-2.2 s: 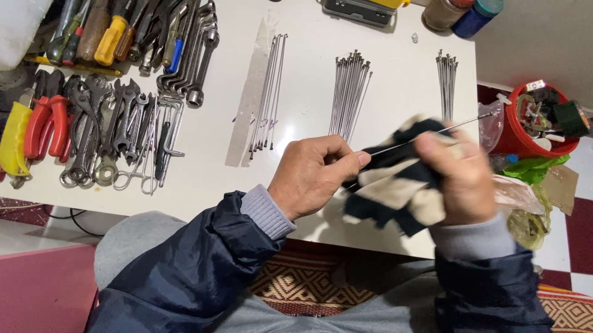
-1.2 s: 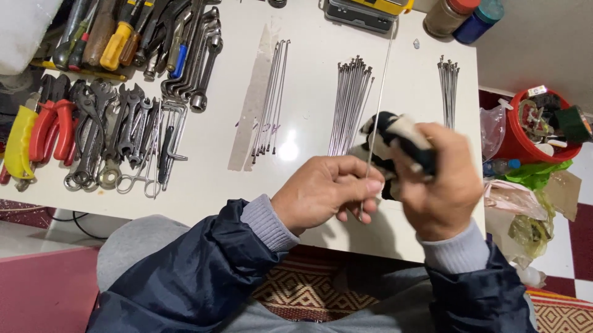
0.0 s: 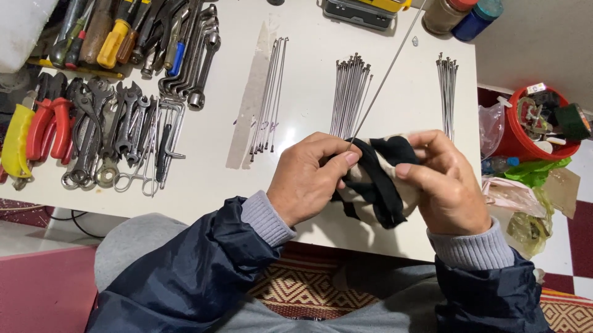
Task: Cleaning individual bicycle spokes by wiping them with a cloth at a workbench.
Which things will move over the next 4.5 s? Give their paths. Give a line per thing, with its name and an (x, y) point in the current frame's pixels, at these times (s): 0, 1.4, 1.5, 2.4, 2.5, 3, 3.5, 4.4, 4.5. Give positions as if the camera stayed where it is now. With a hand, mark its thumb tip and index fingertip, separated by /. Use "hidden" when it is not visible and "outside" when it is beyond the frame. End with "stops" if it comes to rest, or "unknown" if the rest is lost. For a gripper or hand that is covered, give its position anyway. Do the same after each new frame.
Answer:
black and cream striped cloth: (380, 180) (386, 149) (412, 133) (364, 154) (371, 152) (457, 113) (400, 146) (452, 116) (435, 124)
steel bicycle spoke: (386, 76) (438, 116) (439, 128) (433, 97) (437, 98) (443, 135) (429, 93) (443, 133) (440, 128)
left hand: (354, 154)/(360, 160) (374, 184)/(378, 193) (374, 192)/(378, 199) (357, 173)/(365, 178) (361, 174)/(370, 173) (364, 191)/(365, 189) (358, 167)/(360, 163) (364, 187)/(365, 186) (363, 181)/(364, 177)
right hand: (399, 170)/(403, 145) (417, 145)/(441, 132) (451, 126)/(467, 110) (378, 153)/(393, 139) (386, 148)/(403, 134) (497, 99)/(503, 78) (425, 128)/(410, 98) (498, 98)/(481, 73) (474, 107)/(462, 83)

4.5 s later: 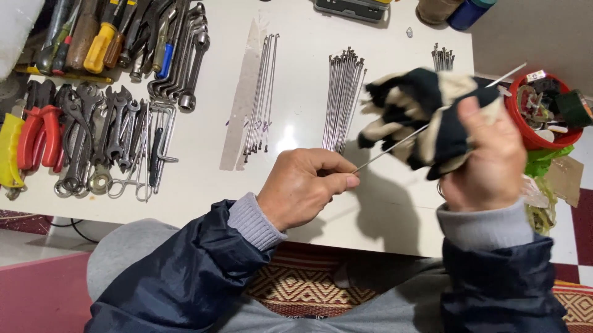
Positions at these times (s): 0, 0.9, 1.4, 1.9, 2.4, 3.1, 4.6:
black and cream striped cloth: (428, 118) (457, 110) (357, 154) (468, 109) (403, 137) (467, 115) (409, 159)
steel bicycle spoke: (434, 123) (443, 130) (437, 86) (450, 136) (453, 102) (445, 133) (306, 131)
left hand: (357, 179)/(358, 175) (360, 195)/(361, 188) (352, 173)/(348, 173) (362, 204)/(363, 201) (352, 178)/(365, 175) (354, 192)/(355, 198) (330, 134)/(316, 137)
right hand: (467, 100)/(455, 76) (505, 85)/(492, 66) (368, 152)/(366, 137) (523, 88)/(503, 66) (425, 126)/(414, 99) (512, 93)/(498, 71) (427, 149)/(431, 125)

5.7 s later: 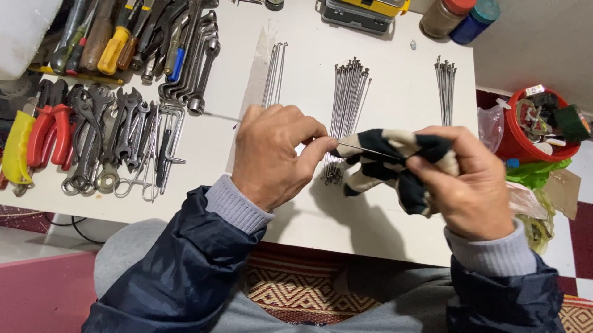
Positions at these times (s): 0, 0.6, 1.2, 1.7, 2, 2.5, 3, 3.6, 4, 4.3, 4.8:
black and cream striped cloth: (400, 166) (404, 161) (392, 184) (402, 178) (409, 155) (384, 176) (389, 175) (407, 187) (413, 176) (414, 187) (400, 194)
steel bicycle spoke: (313, 138) (303, 133) (295, 131) (313, 150) (332, 154) (297, 137) (317, 147) (317, 145) (321, 139) (283, 102) (264, 110)
left hand: (336, 138)/(321, 143) (326, 129)/(314, 140) (325, 132)/(317, 140) (341, 149)/(335, 158) (348, 150)/(339, 168) (330, 135)/(321, 149) (341, 142)/(332, 153) (330, 148)/(333, 143) (315, 147)/(317, 144) (278, 110)/(281, 106) (265, 106)/(266, 104)
right hand: (413, 163)/(417, 140) (440, 147)/(431, 119) (438, 157)/(416, 145) (428, 154)/(434, 142) (434, 143)/(440, 135) (436, 144)/(412, 136) (429, 149)/(427, 134) (439, 145)/(427, 137) (440, 145)/(440, 132) (405, 171)/(414, 150) (388, 222)/(393, 178)

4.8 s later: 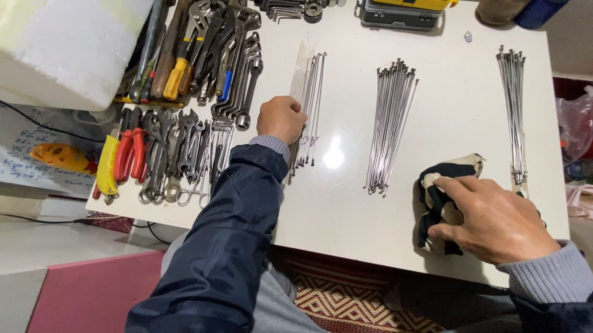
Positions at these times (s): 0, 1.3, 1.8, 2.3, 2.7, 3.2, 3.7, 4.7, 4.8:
black and cream striped cloth: (445, 202) (448, 191) (449, 191) (449, 190) (476, 168) (452, 175) (475, 171) (431, 189) (465, 164)
steel bicycle spoke: hidden hidden hidden hidden (385, 139) (470, 116) (518, 130) (506, 124) (501, 134)
left hand: (300, 116)/(301, 114) (376, 165)/(358, 178) (365, 166)/(361, 173) (370, 166)/(359, 176) (384, 159)/(385, 161) (419, 177)/(425, 171) (423, 193)/(435, 181) (408, 189)/(416, 181) (403, 196)/(411, 187)
right hand: (432, 233)/(437, 184) (461, 211)/(484, 205) (465, 210)/(488, 204) (466, 208)/(487, 206) (489, 175)/(510, 166) (457, 171)/(453, 164) (474, 141)/(476, 127) (435, 168)/(433, 181) (481, 147)/(470, 117)

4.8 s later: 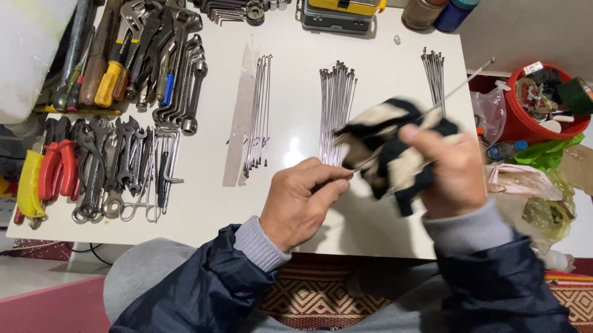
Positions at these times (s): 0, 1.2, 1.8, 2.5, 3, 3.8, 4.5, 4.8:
black and cream striped cloth: (394, 150) (440, 129) (370, 175) (437, 133) (426, 107) (399, 142) (431, 124) (424, 149)
steel bicycle spoke: (419, 120) (422, 142) (416, 115) (421, 136) (379, 118) (394, 146) (373, 142) (316, 162)
left hand: (345, 184)/(352, 175) (352, 198)/(357, 197) (347, 183)/(355, 178) (346, 186)/(351, 187) (334, 164)/(331, 180) (346, 180)/(341, 189) (330, 168)/(321, 184) (326, 161)/(318, 164)
right hand: (404, 133)/(395, 107) (466, 108)/(463, 116) (371, 156)/(363, 141) (459, 109)/(466, 129) (449, 105)/(447, 79) (412, 114)/(433, 113) (458, 105)/(471, 79) (432, 141)/(441, 120)

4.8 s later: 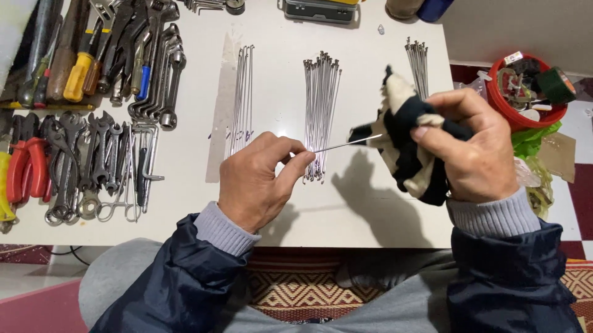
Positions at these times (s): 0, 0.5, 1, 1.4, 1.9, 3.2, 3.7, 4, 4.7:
black and cream striped cloth: (410, 139) (367, 139) (364, 160) (367, 179) (365, 161) (361, 162) (355, 153) (338, 129) (362, 169)
steel bicycle spoke: (301, 154) (281, 165) (270, 166) (267, 165) (269, 169) (281, 156) (350, 135) (336, 116) (369, 74)
left hand: (311, 153)/(303, 156) (314, 155)/(304, 169) (312, 157)/(299, 168) (319, 158)/(300, 166) (314, 160)/(300, 169) (305, 145)/(299, 155) (313, 147)/(301, 136) (356, 188)/(340, 202) (334, 174)/(343, 162)
right hand: (417, 130)/(426, 109) (381, 154)/(383, 130) (366, 161)/(369, 137) (373, 155)/(374, 137) (370, 161)/(373, 135) (389, 118)/(352, 107) (371, 154)/(377, 127) (350, 172)/(341, 149) (381, 134)/(346, 106)

